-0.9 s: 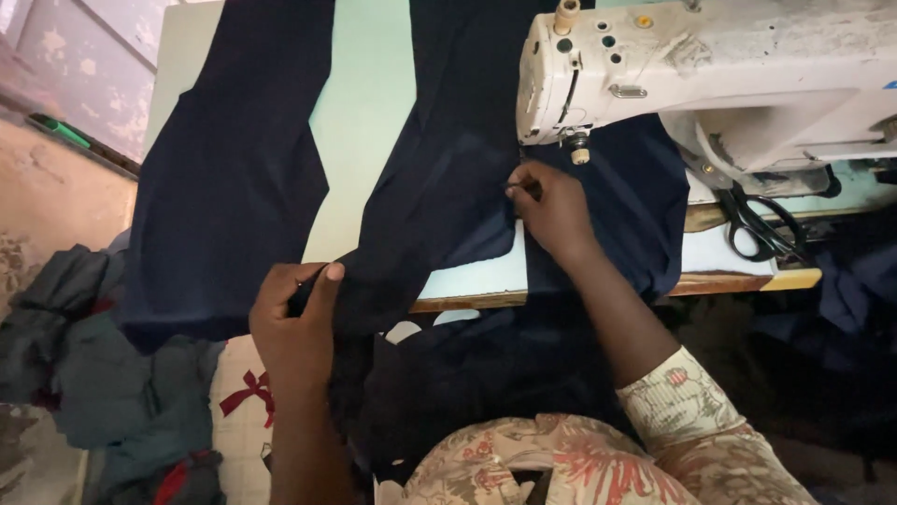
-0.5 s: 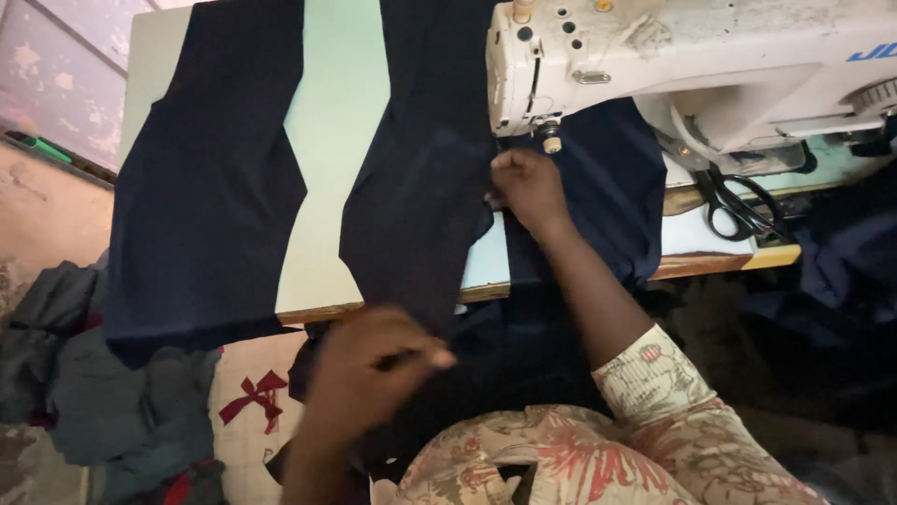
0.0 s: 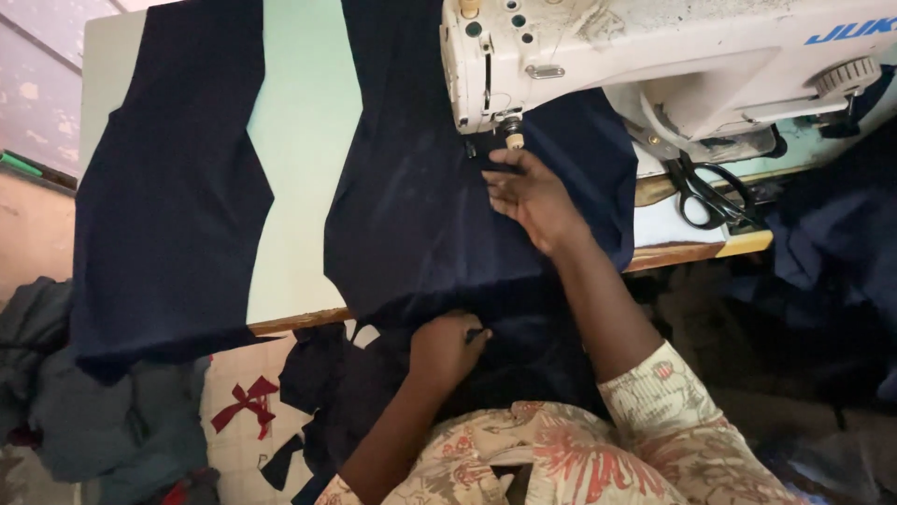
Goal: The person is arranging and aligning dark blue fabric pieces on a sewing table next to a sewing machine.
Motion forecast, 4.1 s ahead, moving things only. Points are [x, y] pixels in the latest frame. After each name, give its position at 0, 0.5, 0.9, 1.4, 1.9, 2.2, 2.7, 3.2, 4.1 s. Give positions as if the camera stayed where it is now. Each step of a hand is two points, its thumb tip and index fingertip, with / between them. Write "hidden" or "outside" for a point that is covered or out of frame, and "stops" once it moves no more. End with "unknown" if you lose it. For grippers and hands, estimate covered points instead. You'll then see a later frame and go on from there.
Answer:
dark blue seamed fabric panel: [448, 182] [457, 167] [452, 154] [432, 134] [434, 141] [436, 165] [440, 159] [439, 160] [433, 141]
left hand: [488, 333]/[484, 332] [493, 269]/[494, 252] [487, 234]/[481, 204] [470, 161]/[461, 134] [484, 316]/[495, 267] [472, 317]/[468, 311] [496, 326]/[487, 339] [493, 332]/[488, 346] [478, 197]/[468, 166]
right hand: [499, 186]/[494, 156] [519, 286]/[493, 263] [500, 277]/[486, 244] [482, 198]/[468, 164] [534, 323]/[508, 312] [522, 303]/[517, 281] [504, 325]/[501, 331] [510, 347]/[499, 331] [503, 321]/[492, 309]

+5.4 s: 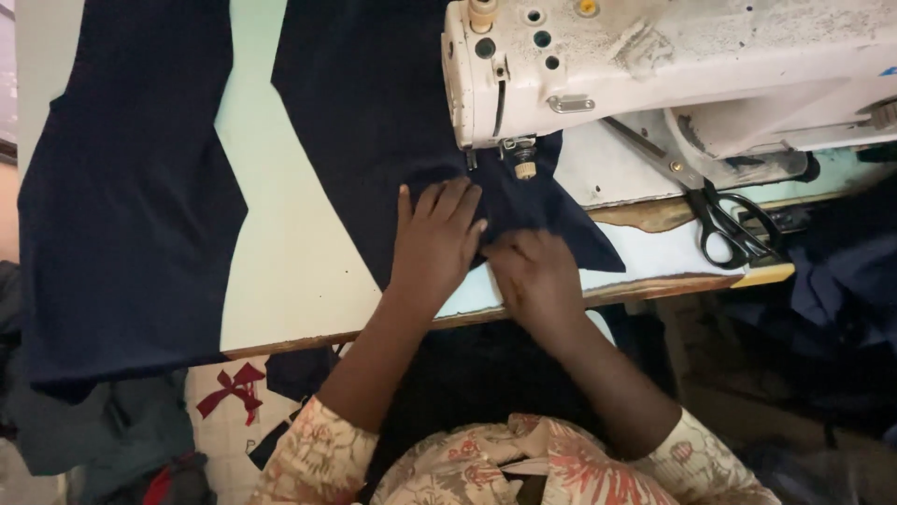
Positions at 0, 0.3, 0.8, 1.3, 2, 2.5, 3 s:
dark blue seamed fabric panel: [413, 105] [414, 84] [414, 64] [405, 35] [407, 29] [385, 52] [344, 47]
left hand: [489, 220]/[479, 187] [483, 202]/[481, 171] [477, 196]/[485, 168] [476, 176]/[452, 100] [423, 91]/[413, 84] [393, 117]/[384, 103] [261, 104]/[268, 102]
right hand: [490, 264]/[489, 258] [489, 256]/[482, 244] [497, 244]/[476, 223] [497, 206]/[476, 185] outside outside outside

